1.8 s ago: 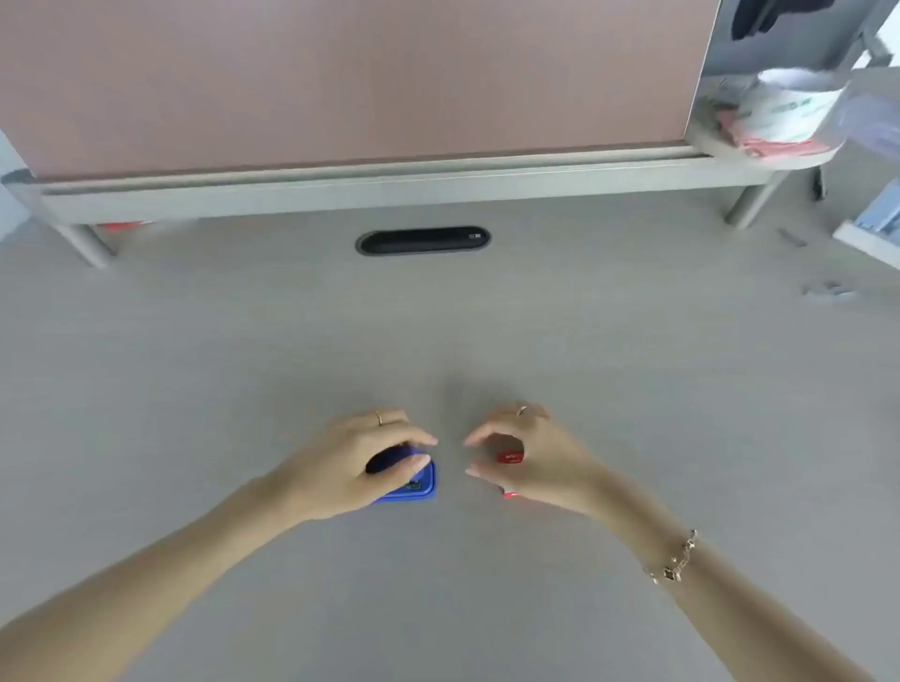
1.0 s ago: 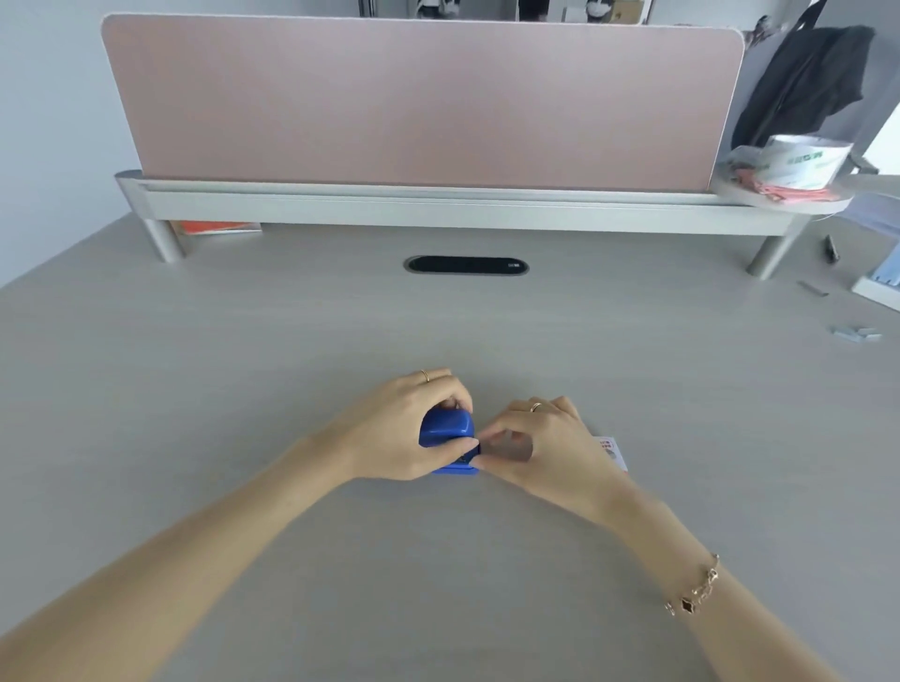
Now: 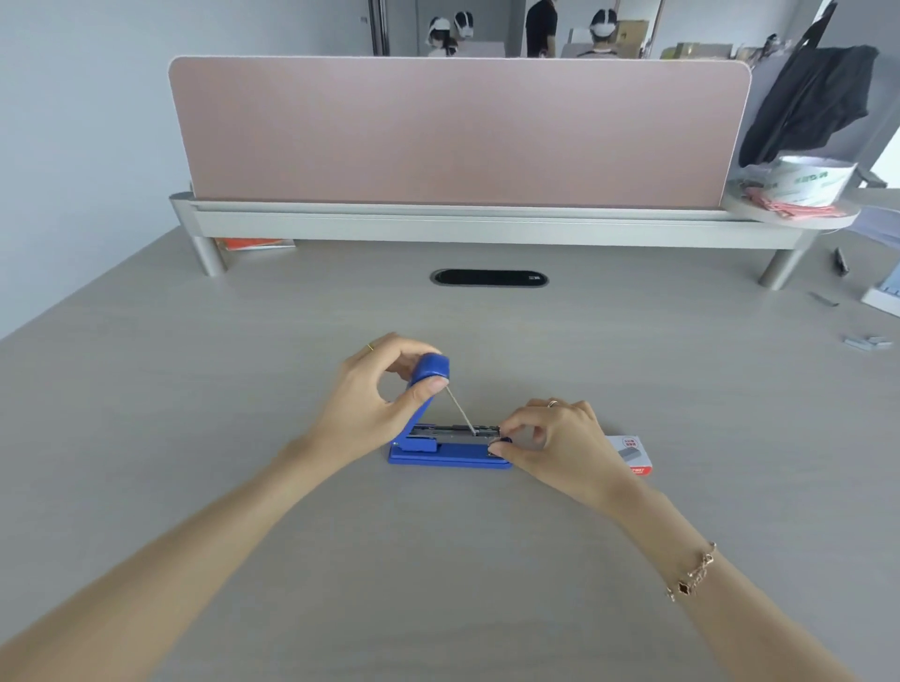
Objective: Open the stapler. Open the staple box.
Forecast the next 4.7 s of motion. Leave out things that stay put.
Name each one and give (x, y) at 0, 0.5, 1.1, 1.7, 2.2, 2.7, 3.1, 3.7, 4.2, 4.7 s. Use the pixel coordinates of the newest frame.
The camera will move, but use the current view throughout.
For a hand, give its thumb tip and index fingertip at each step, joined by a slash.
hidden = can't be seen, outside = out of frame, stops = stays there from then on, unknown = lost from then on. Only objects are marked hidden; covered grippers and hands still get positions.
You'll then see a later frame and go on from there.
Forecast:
blue stapler: (439, 433) (396, 453) (402, 456) (402, 470) stops
red and white staple box: (629, 454) (629, 454) (629, 454) (629, 454) (627, 463) (638, 468) (642, 473) (673, 488) (685, 507) (684, 509)
left hand: (442, 375)/(440, 362) (328, 394)/(314, 375) (312, 455)/(313, 434) (557, 439)/(553, 404) (599, 477)/(572, 445) (603, 483)/(581, 450) (580, 474)/(560, 443) (567, 462)/(563, 442) (568, 466)/(559, 444) (566, 467)/(557, 437)
right hand: (491, 439)/(498, 440) (484, 444)/(496, 444) (485, 444)/(497, 445) (635, 451)/(630, 438) (628, 473)/(636, 430) (631, 479)/(626, 442) (644, 476)/(639, 438) (647, 484)/(647, 446) (642, 484)/(643, 444) (641, 484)/(639, 446)

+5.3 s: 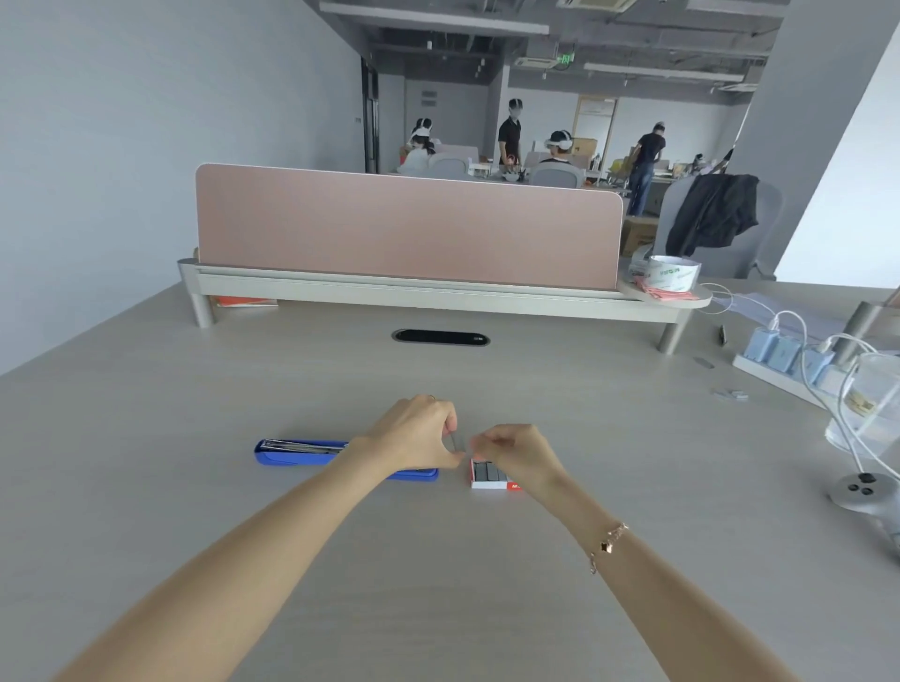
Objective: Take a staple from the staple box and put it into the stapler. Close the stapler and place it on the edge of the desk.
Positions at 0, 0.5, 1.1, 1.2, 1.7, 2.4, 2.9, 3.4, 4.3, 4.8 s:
blue stapler: (332, 454) (332, 454) (332, 454) (332, 454) (332, 454) (332, 454) (332, 454) (348, 458) (370, 449) (385, 458)
strip of silver staples: (457, 440) (442, 444) (404, 438) (403, 438) (410, 441) (410, 446) (408, 447) (401, 449) hidden hidden
left hand: (465, 452)/(452, 427) (436, 453)/(442, 426) (405, 441)/(398, 435) (403, 442)/(397, 437) (406, 455)/(402, 445) (401, 460)/(401, 444) (400, 452)/(403, 441) (296, 470)/(305, 442) (398, 434)/(404, 412) (413, 452)/(422, 438)
right hand: (474, 445)/(471, 460) (452, 449)/(460, 458) (412, 449)/(416, 451) (412, 450)/(418, 447) (411, 450)/(414, 445) (420, 451)/(419, 448) (420, 452)/(421, 451) (421, 473)/(427, 464) (422, 470)/(423, 465) (423, 473)/(433, 462)

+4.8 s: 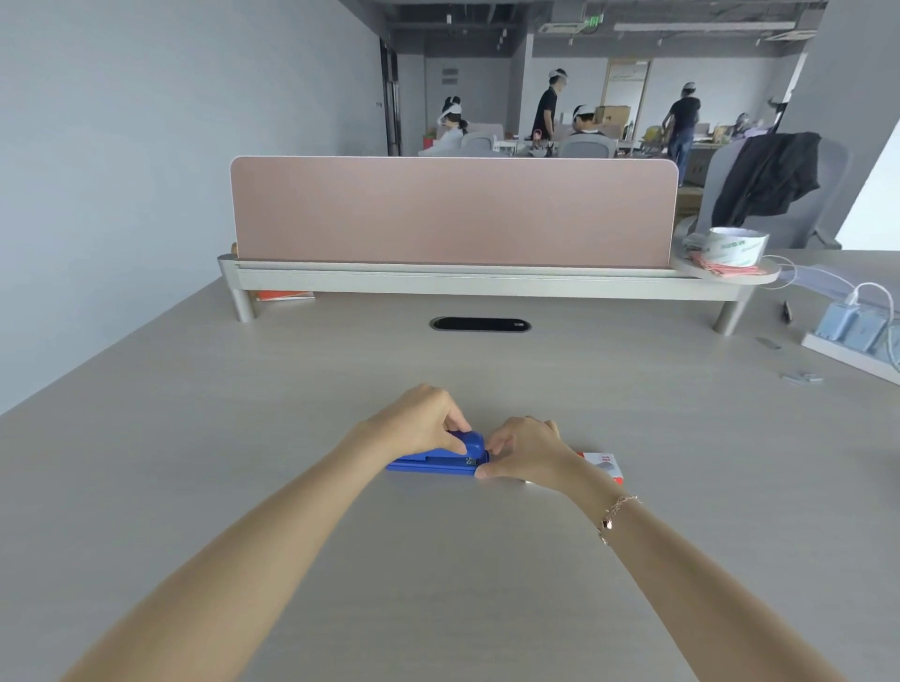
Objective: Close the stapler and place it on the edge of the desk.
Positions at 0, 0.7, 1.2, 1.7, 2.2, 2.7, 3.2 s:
blue stapler: (442, 457) (439, 453) (433, 450) (434, 449) (463, 364) (473, 324) (474, 323)
left hand: (463, 447)/(471, 432) (448, 447)/(462, 424) (397, 472)/(406, 450) (400, 471)/(401, 454) (433, 387)/(432, 372) (453, 338)/(454, 333) (455, 336)/(458, 330)
right hand: (475, 468)/(484, 456) (476, 466)/(484, 458) (476, 470)/(487, 468) (473, 467)/(477, 454) (497, 384)/(494, 374) (497, 340)/(496, 336) (497, 340)/(498, 333)

